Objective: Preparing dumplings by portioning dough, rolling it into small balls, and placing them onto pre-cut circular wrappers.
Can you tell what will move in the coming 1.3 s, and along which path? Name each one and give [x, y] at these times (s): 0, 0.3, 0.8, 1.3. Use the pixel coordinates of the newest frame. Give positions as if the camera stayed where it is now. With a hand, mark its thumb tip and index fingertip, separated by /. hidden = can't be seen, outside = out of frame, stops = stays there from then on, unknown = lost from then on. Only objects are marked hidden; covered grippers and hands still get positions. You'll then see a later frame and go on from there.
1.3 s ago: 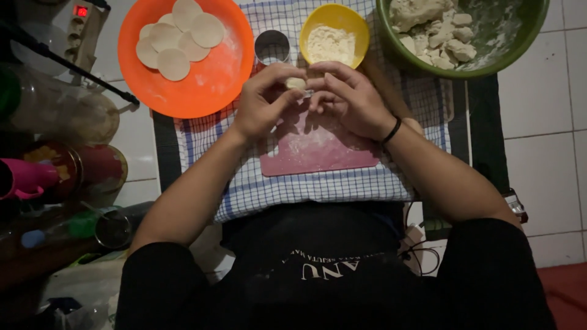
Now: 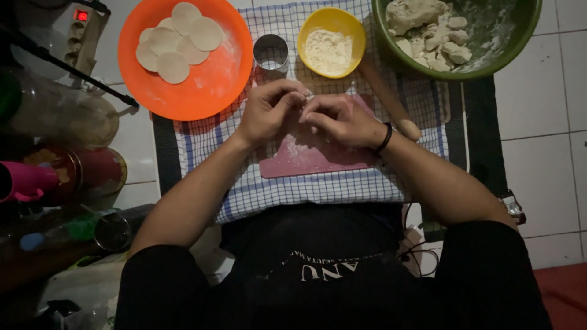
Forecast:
left hand: [304, 91]/[309, 91] [304, 95]/[303, 73] [298, 86]/[302, 88] [309, 98]/[306, 83]
right hand: [307, 119]/[305, 124] [307, 123]/[317, 132] [307, 120]/[317, 132] [306, 121]/[312, 129]

